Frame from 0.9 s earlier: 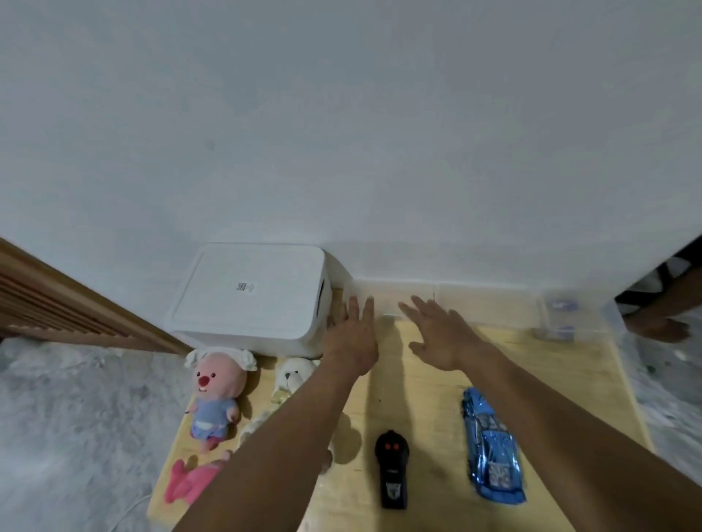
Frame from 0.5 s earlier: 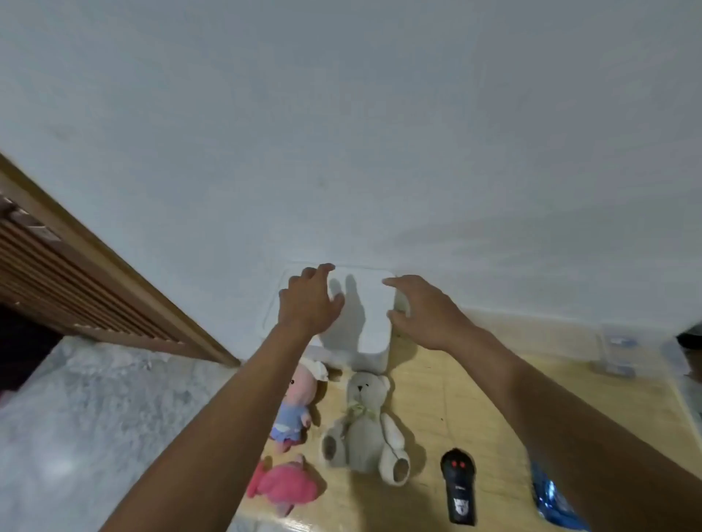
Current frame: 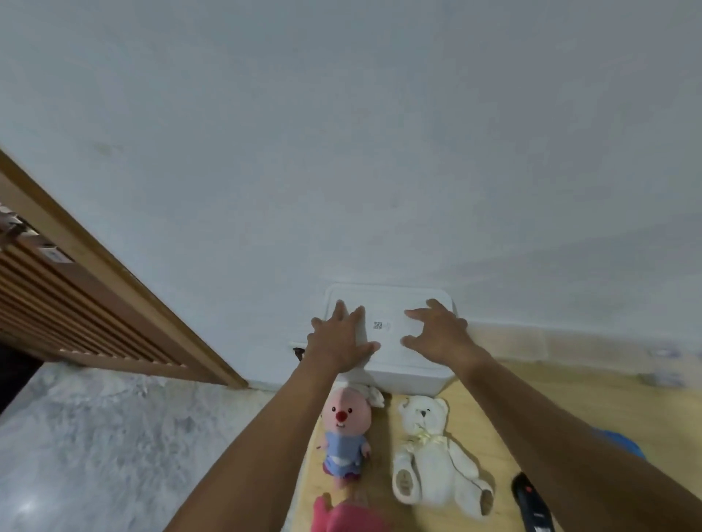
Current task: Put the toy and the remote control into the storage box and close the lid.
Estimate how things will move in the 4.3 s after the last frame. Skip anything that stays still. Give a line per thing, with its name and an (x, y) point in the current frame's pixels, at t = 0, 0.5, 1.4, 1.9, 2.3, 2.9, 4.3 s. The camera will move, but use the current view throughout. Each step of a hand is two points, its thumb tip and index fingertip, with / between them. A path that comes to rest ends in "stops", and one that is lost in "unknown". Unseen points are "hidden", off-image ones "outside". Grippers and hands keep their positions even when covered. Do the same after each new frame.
white box lid: (382, 327) (385, 321) outside outside outside stops
pink plush doll in blue dress: (346, 432) (346, 432) (346, 432) (346, 432) (346, 432) (351, 428) (366, 346)
white teddy bear: (434, 455) (434, 455) (434, 455) (434, 455) (434, 455) (414, 451) (391, 347)
left hand: (378, 345)/(358, 312) (377, 337)/(357, 302) outside outside (527, 417)/(525, 402) (359, 438)/(357, 392) (359, 351)/(360, 321)
right hand: (401, 339)/(407, 310) (395, 334)/(410, 301) outside outside (543, 444)/(536, 413) (404, 451)/(416, 399) (405, 342)/(409, 328)

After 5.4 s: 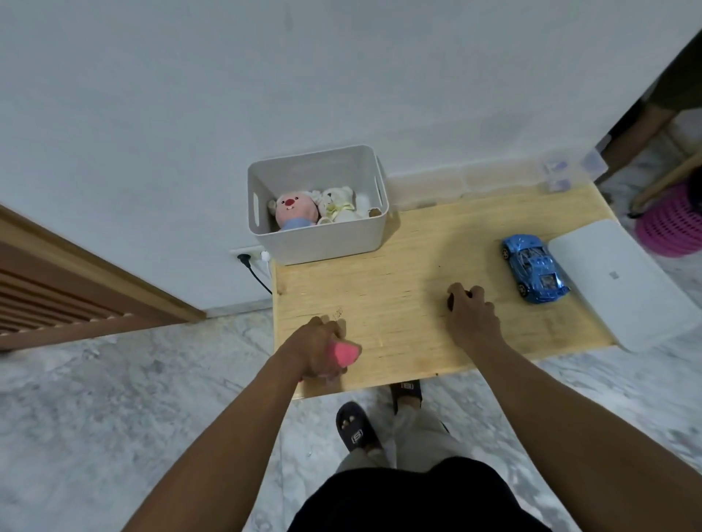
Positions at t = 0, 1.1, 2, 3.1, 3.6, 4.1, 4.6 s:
white box lid: (619, 280) (619, 280) (619, 280) (553, 194) (333, 177) (321, 194) (320, 203)
bright pink plush toy: (341, 352) (297, 203) (394, 158) (394, 158) hidden hidden hidden
black remote control: (457, 301) (346, 209) (372, 200) (372, 200) hidden hidden hidden
left hand: (344, 371)/(340, 339) (298, 222)/(294, 199) (582, 215)/(588, 199) (557, 182)/(552, 149) (317, 176)/(301, 157) (295, 190)/(277, 173) (283, 191)/(263, 165)
right hand: (460, 313)/(455, 295) (353, 207)/(349, 199) (623, 276)/(639, 265) (576, 196)/(606, 176) (339, 176)/(353, 143) (325, 195)/(335, 165) (329, 203)/(343, 175)

